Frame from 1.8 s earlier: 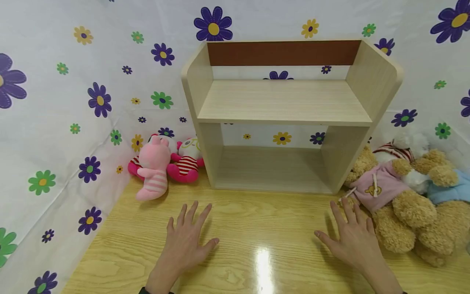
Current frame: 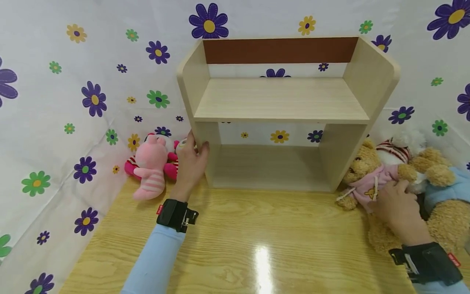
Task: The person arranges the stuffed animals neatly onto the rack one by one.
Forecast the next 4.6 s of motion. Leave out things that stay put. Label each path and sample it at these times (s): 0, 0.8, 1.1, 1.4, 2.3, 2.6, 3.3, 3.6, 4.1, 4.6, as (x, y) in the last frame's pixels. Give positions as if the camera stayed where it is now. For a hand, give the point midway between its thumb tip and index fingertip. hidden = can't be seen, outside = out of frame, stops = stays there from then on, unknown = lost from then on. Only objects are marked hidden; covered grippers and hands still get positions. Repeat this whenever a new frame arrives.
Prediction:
brown teddy bear in pink hoodie: (379, 191) (380, 188) (381, 189) (379, 192) (348, 190) (317, 173) (306, 161) (304, 155) (303, 151) (302, 151)
left hand: (198, 134) (200, 140) (199, 140) (199, 141) (199, 143) stops
right hand: (361, 197) (355, 179) (360, 177) (356, 184) (334, 185) (308, 170) (296, 157) (294, 150) stops

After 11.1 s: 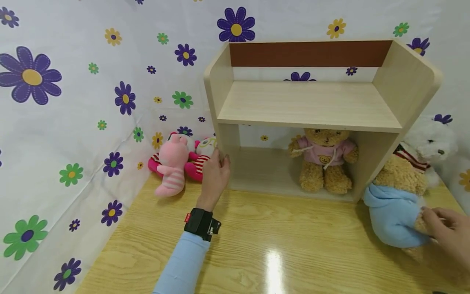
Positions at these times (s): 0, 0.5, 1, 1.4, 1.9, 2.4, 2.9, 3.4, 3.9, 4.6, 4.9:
brown teddy bear in blue hoodie: (398, 212) (395, 221) (395, 221) (393, 222) (393, 222) (397, 223) (376, 217) (331, 199) (304, 186) (279, 165) (280, 161)
right hand: (407, 207) (384, 201) (379, 203) (375, 208) (386, 214) (390, 215) (368, 203) (334, 190) (303, 173) (277, 147) (279, 141)

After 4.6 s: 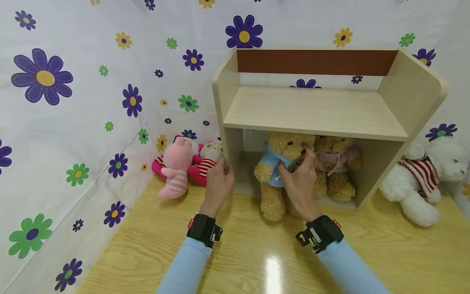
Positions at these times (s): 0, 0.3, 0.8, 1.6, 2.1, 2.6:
right hand: (282, 152) (284, 146) (282, 145) (255, 198) (272, 187) (271, 186)

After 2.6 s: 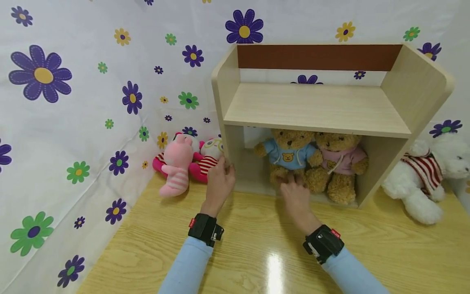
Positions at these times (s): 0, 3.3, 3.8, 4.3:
white teddy bear in striped sweater: (422, 176) hidden hidden (414, 183)

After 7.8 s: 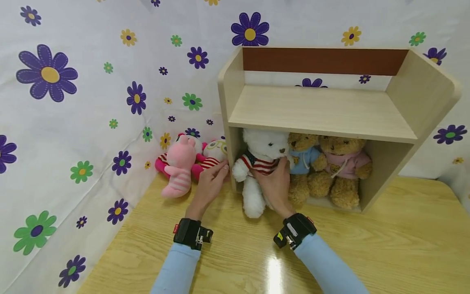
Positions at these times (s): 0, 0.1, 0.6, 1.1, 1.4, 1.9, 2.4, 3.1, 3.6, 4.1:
left hand: (222, 162) (222, 163) (226, 151) (229, 150) (228, 150) (229, 151) (228, 152) (229, 153) (219, 164) (189, 175)
right hand: (255, 157) (253, 156) (251, 159) (235, 194) (236, 186) (238, 178) (238, 175) (240, 171) (258, 187) (334, 186)

